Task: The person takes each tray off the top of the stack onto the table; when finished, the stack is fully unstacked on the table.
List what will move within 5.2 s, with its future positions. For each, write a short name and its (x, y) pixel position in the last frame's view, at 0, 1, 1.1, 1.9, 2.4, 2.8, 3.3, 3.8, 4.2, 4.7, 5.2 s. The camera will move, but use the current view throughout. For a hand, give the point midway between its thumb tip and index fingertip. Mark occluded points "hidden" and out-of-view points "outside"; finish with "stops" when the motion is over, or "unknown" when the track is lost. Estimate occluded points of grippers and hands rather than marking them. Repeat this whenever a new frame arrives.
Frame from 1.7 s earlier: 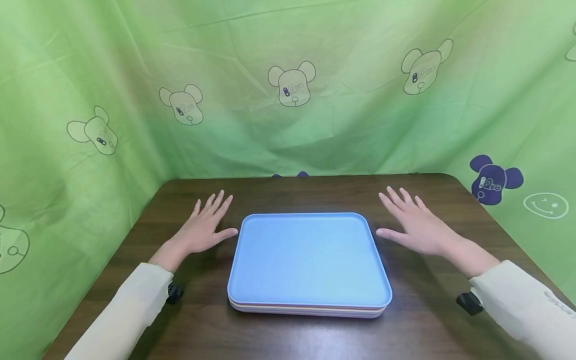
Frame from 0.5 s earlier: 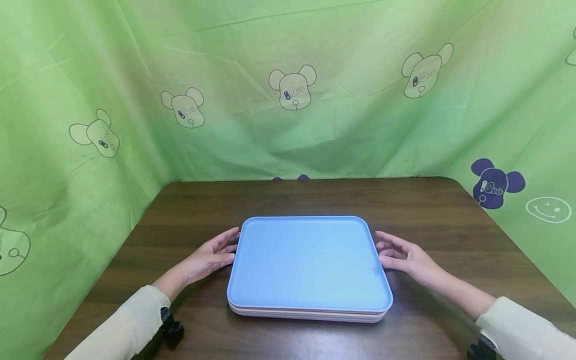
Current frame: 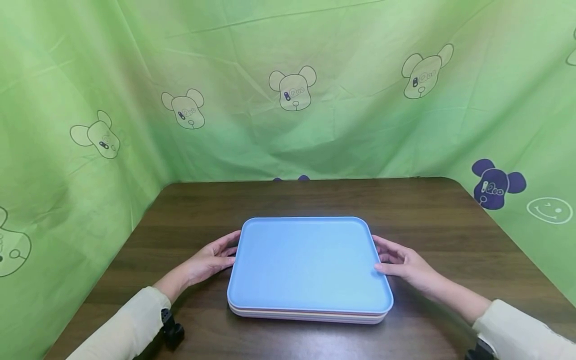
blue tray: (308, 261) (309, 259) (309, 257) (311, 253) (312, 248) (315, 230) (312, 200) (310, 187) (310, 187) (307, 192) (307, 194)
right hand: (389, 252) (388, 246) (389, 243) (389, 236) (388, 233) (391, 219) (388, 195) (379, 181) (378, 181) (372, 185) (369, 186)

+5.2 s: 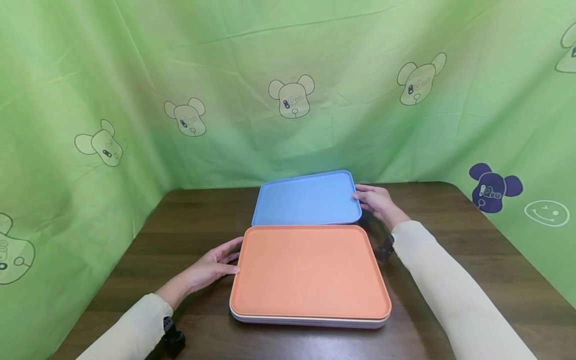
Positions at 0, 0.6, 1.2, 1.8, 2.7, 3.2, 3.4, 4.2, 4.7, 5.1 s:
right hand: (368, 190) (369, 197) (370, 204) (369, 205) (379, 209) (388, 219) (390, 223) (396, 258) (391, 274) (390, 275)

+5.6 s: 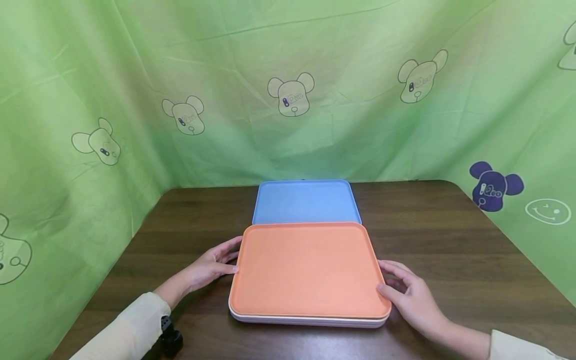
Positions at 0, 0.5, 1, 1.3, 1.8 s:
right hand: (391, 274) (393, 265) (394, 265) (395, 265) (398, 260)

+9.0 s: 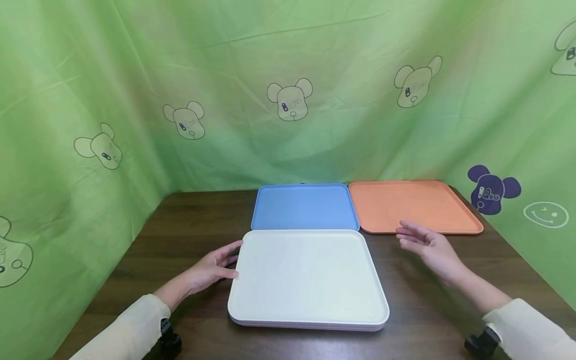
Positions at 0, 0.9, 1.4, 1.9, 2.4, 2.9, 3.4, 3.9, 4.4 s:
white tray: (306, 274) (306, 274) (306, 274) (306, 274) (306, 273) (306, 271) (307, 268) (309, 269) (319, 265)
right hand: (415, 231) (384, 255) (381, 260) (381, 261) (383, 259) (383, 256) (382, 251) (384, 251) (392, 246)

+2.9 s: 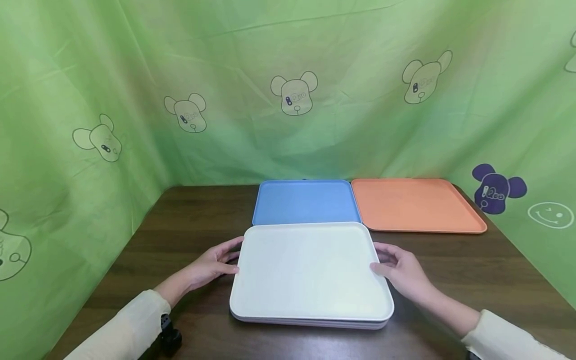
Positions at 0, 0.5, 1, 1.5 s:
white tray: (309, 269) (310, 266) (312, 266) (321, 263)
right hand: (386, 254) (386, 250) (387, 250) (396, 245)

